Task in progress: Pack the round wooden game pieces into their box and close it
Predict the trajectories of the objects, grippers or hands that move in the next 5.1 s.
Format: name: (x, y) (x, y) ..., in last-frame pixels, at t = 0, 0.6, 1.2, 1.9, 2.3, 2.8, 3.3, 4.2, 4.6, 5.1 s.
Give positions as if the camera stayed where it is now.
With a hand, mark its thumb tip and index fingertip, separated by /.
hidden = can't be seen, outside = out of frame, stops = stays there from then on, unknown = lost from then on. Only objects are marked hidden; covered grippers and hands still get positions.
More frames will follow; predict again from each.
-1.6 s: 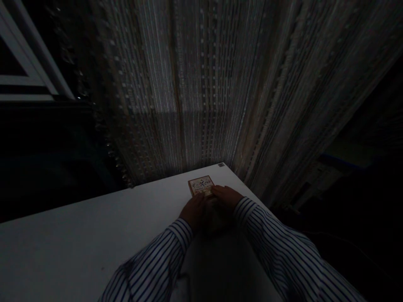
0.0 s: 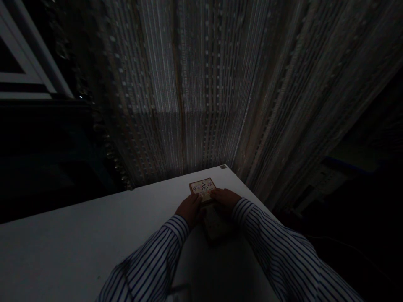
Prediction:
left hand: (203, 210)/(202, 198) (203, 202)/(201, 193) (195, 188)/(194, 183) (196, 192)/(196, 185) (199, 196)/(198, 187) (199, 197)/(200, 189) (200, 200)/(201, 193) (204, 212)/(205, 203) (204, 213)/(205, 203) (215, 234)/(214, 225)
right hand: (215, 206)/(209, 195) (210, 193)/(206, 185) (207, 190)/(203, 183) (207, 191)/(203, 184) (207, 191)/(203, 184) (208, 192)/(204, 184) (213, 194)/(209, 188) (220, 207)/(214, 199) (221, 213)/(214, 204) (221, 216)/(215, 205)

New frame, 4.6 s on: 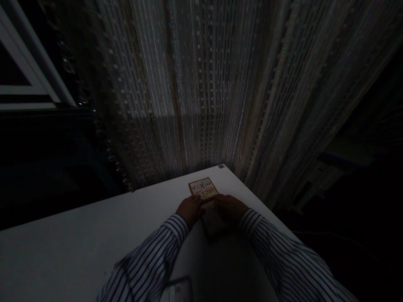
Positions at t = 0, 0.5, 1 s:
left hand: (203, 211)/(204, 202) (214, 231)/(213, 222) (215, 232)/(215, 221)
right hand: (220, 211)/(212, 202) (220, 213)/(213, 203) (223, 221)/(217, 214)

